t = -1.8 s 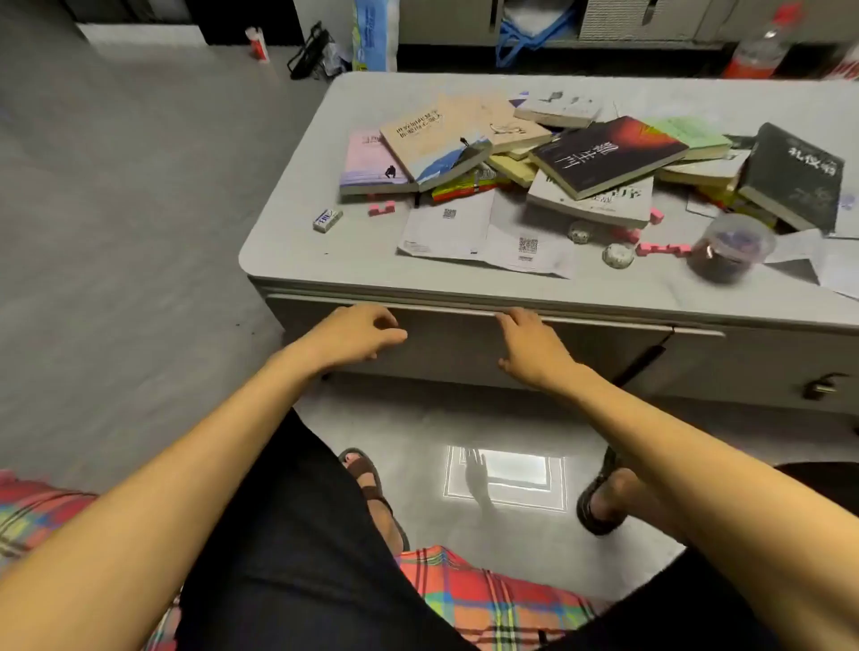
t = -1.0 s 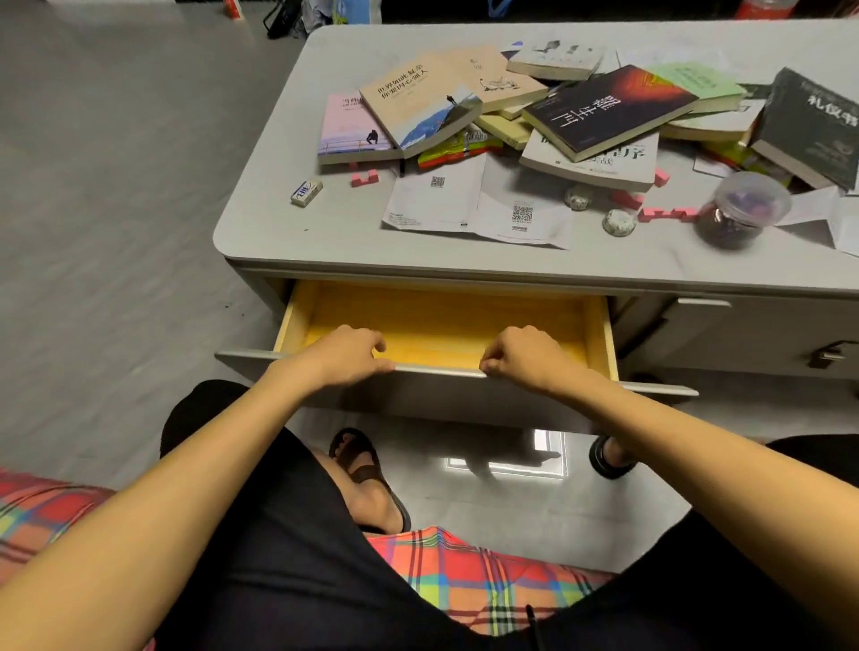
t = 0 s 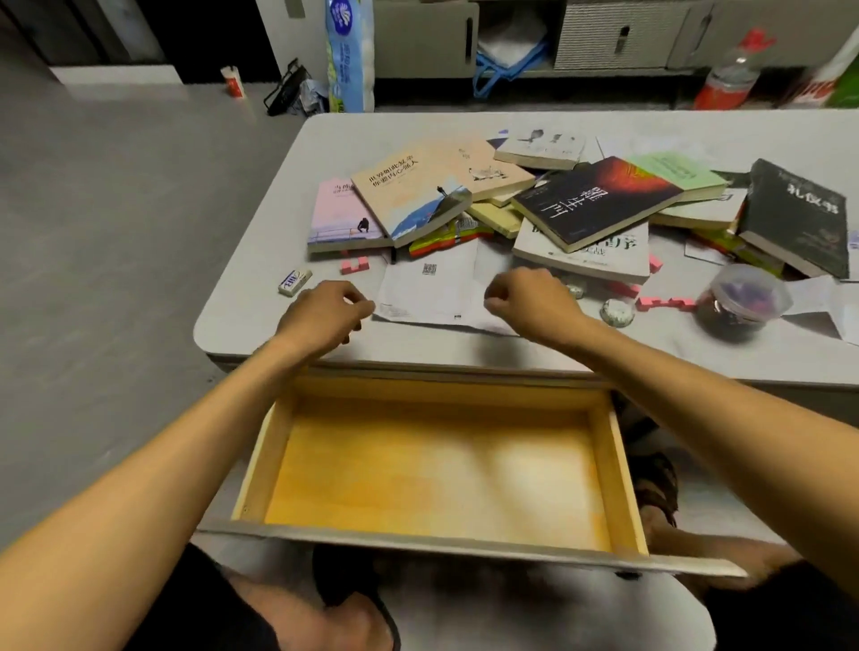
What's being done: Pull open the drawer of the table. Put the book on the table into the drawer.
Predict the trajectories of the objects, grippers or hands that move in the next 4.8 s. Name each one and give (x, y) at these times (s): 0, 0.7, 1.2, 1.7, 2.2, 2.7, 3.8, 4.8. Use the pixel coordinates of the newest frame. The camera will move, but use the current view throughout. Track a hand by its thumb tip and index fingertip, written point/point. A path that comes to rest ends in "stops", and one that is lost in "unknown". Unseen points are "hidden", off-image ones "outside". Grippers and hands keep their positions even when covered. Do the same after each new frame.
pink book: (344, 215) (344, 217) (336, 196) (309, 189) (420, 234) (423, 256) (335, 463) (322, 471)
beige book with blue mountain cover: (409, 191) (403, 195) (400, 196) (453, 169) (478, 191) (435, 328) hidden hidden
left hand: (372, 299)/(369, 306) (356, 218)/(332, 221) (339, 200)/(318, 195) (284, 195)/(290, 193) (391, 231)/(381, 226) (396, 246)/(390, 221) (283, 411)/(272, 414) (282, 425)/(273, 440)
right hand: (489, 300)/(488, 300) (418, 204)/(457, 177) (416, 210)/(447, 200) (474, 184)/(474, 172) (488, 207)/(467, 212) (447, 249)/(445, 255) (346, 445)/(354, 439) (334, 456)/(350, 452)

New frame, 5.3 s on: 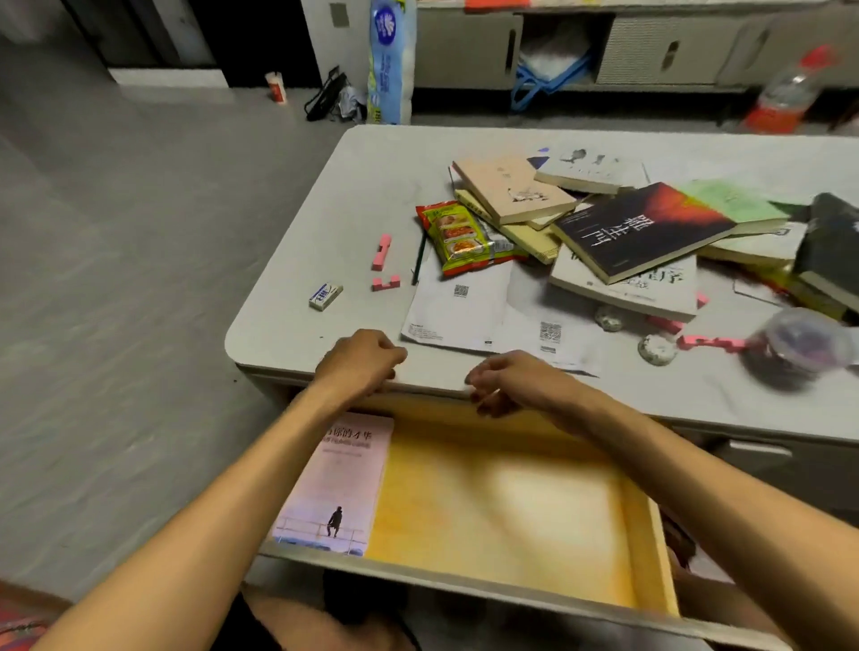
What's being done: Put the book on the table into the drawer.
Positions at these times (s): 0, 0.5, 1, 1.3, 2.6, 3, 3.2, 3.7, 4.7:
tan book with teahouse drawing: (513, 188) (513, 188) (513, 190) (515, 183) (394, 463) (358, 490) (347, 457) (330, 479) (338, 477)
black and red book: (642, 230) (620, 244) (635, 249) (621, 256) (381, 556) (353, 570) (336, 518) hidden hidden
left hand: (412, 341)/(409, 350) (507, 195)/(500, 197) (522, 202)/(485, 198) (509, 189)/(493, 182) (350, 465)/(363, 423) (283, 446)/(288, 449) (288, 435)/(291, 441) (307, 439)/(292, 439) (358, 408)/(359, 416)
right hand: (486, 371)/(479, 378) (637, 224)/(676, 253) (688, 238)/(712, 239) (681, 234)/(703, 229) (425, 429)/(416, 422) (379, 483)/(374, 475) (367, 459)/(367, 451) (346, 476)/(375, 455) (420, 434)/(414, 428)

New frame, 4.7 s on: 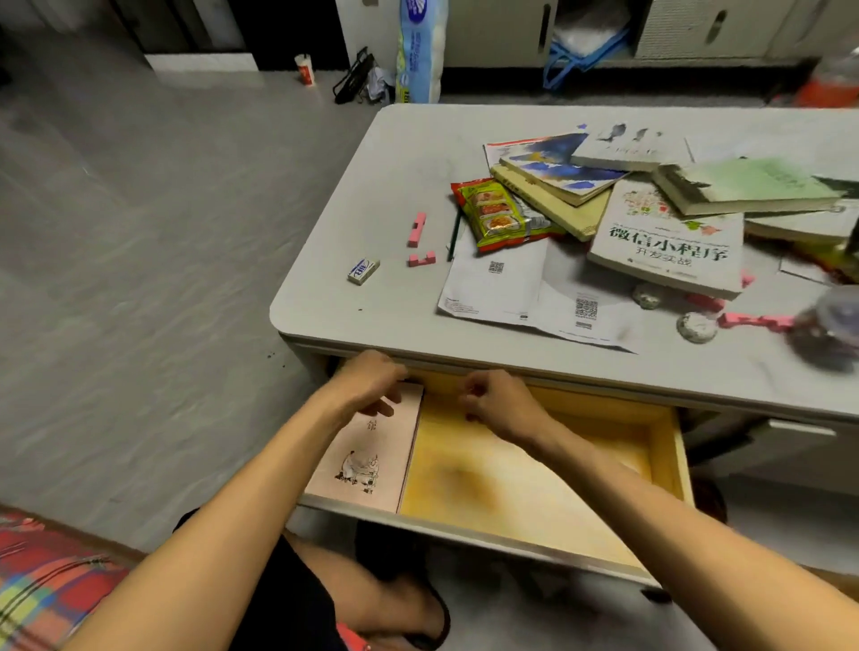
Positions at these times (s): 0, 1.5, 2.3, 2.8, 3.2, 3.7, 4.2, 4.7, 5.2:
light green book: (746, 185) (722, 191) (606, 211) (595, 223) (498, 248) (453, 291) (457, 292) (439, 304) (408, 452)
dark gray book: hidden outside (775, 246) (795, 192) (586, 104) (482, 191) (472, 212) (445, 205) (393, 543)
left hand: (404, 372)/(404, 380) (739, 177)/(737, 178) (636, 233)/(636, 210) (585, 236)/(586, 220) (504, 258)/(493, 231) (448, 304)/(431, 274) (453, 294)/(434, 268) (417, 291)/(417, 278) (336, 417)/(332, 434)
right hand: (463, 400)/(456, 394) outside (730, 236)/(728, 224) (678, 239)/(689, 214) (590, 250)/(596, 192) (514, 286)/(517, 241) (495, 316)/(501, 280) (471, 329)/(471, 301) (438, 456)/(424, 445)

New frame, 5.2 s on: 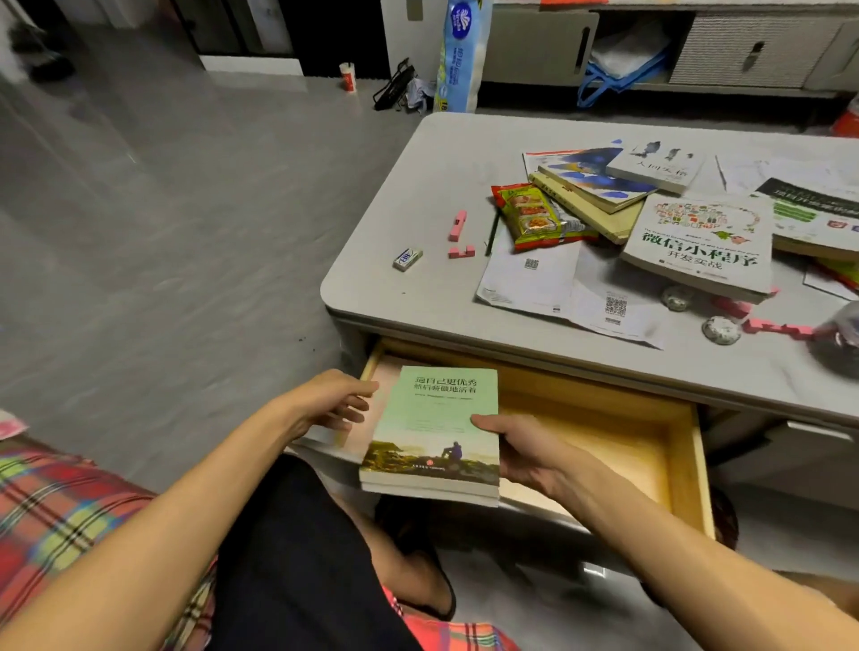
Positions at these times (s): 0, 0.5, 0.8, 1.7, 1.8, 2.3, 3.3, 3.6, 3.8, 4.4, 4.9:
light green book: (435, 430) (404, 419) (402, 420) (386, 414) (386, 414) (386, 414) (386, 414) (386, 414) (386, 414) (386, 414) hidden
white book with gray figures: (656, 162) (656, 162) (656, 162) (656, 162) (656, 162) (656, 162) (704, 162) (623, 228) (536, 314) (405, 408) (401, 404)
blue and white Python book: (597, 176) (597, 176) (597, 176) (597, 176) (597, 176) (597, 176) (579, 202) (555, 186) (584, 202) stops
left hand: (381, 383)/(374, 400) (380, 393)/(363, 381) (383, 412)/(368, 389) (432, 346)/(421, 343) (470, 309)/(465, 313) (596, 181)/(585, 180) (557, 188)/(557, 194) (571, 195)/(562, 210) (502, 314)/(500, 304) (378, 398)/(369, 401) (382, 399)/(360, 391)
right hand: (471, 424)/(458, 415) (424, 413)/(422, 405) (421, 421)/(438, 400) (498, 364)/(494, 370) (548, 328)/(540, 332) (681, 177)/(687, 186) (729, 176)/(724, 178) (662, 244)/(660, 234) (579, 325)/(573, 325) (440, 420)/(434, 410) (417, 421)/(442, 407)

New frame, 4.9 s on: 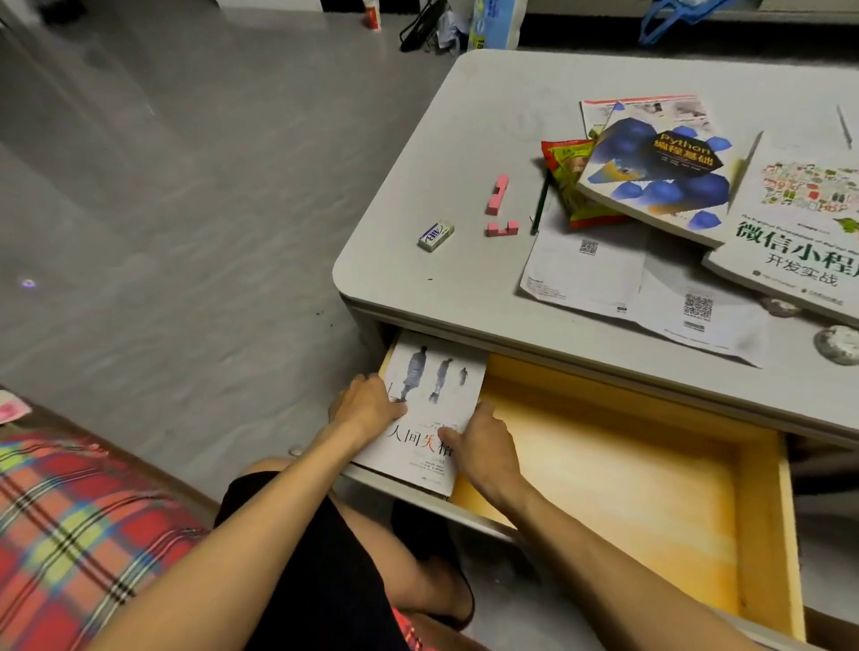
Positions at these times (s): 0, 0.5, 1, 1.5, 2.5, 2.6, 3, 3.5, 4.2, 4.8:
blue and white Python book: (660, 169) (660, 169) (660, 169) (660, 169) (705, 104) (713, 100) (703, 247) (754, 277) (734, 247) (756, 238)
white book with green title: (799, 226) (799, 226) (799, 226) (799, 226) (849, 198) (847, 195) (841, 281) (818, 224) (788, 146) (794, 128)
left hand: (402, 403)/(376, 390) (399, 413)/(373, 400) (399, 415)/(375, 403) (619, 249)/(596, 260) (661, 95)/(648, 101) (659, 105)/(648, 114) (667, 253)/(672, 222) (699, 289)/(706, 208) (671, 252)/(663, 217) (663, 223)/(634, 192)
right hand: (441, 433)/(471, 415) (433, 446)/(463, 419) (443, 444)/(466, 426) (774, 285)/(785, 269) outside outside (858, 271)/(846, 246) (847, 266)/(839, 244) (788, 290)/(833, 243) (820, 273)/(813, 252)

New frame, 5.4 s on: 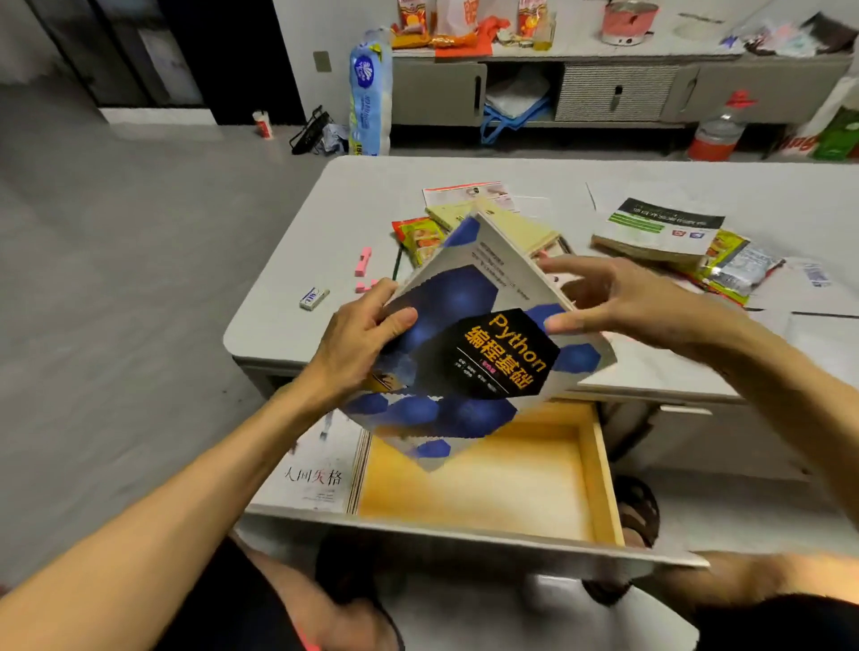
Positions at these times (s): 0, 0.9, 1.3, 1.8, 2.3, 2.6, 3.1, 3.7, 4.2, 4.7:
blue and white Python book: (463, 346) (468, 462) (446, 462) (443, 470) (441, 469) (439, 467) (426, 459) stops
white book with green title: (491, 321) (454, 505) hidden hidden hidden hidden hidden hidden hidden hidden
yellow book: (510, 226) (510, 226) (510, 226) (510, 226) (510, 226) (510, 226) (510, 226) (501, 226) (500, 218) (487, 230)
white, black and green HTML5 book: (658, 231) (658, 231) (658, 231) (658, 231) (658, 231) (658, 231) (658, 231) (656, 230) (656, 203) (571, 251)
left hand: (414, 312)/(413, 307) (386, 464)/(380, 467) (372, 460)/(344, 412) (361, 463)/(343, 408) (361, 465)/(343, 410) (363, 461)/(343, 411) (465, 336)/(459, 338) (505, 247)/(502, 255) (496, 233)/(492, 224) (430, 243)/(443, 248)
right hand: (541, 340)/(517, 286) (514, 470)/(511, 468) (483, 456)/(482, 454) (477, 458)/(506, 460) (484, 473)/(501, 461) (473, 486)/(495, 440) (557, 360)/(552, 359) (670, 242)/(673, 240) (681, 220)/(676, 212) (585, 280)/(577, 259)

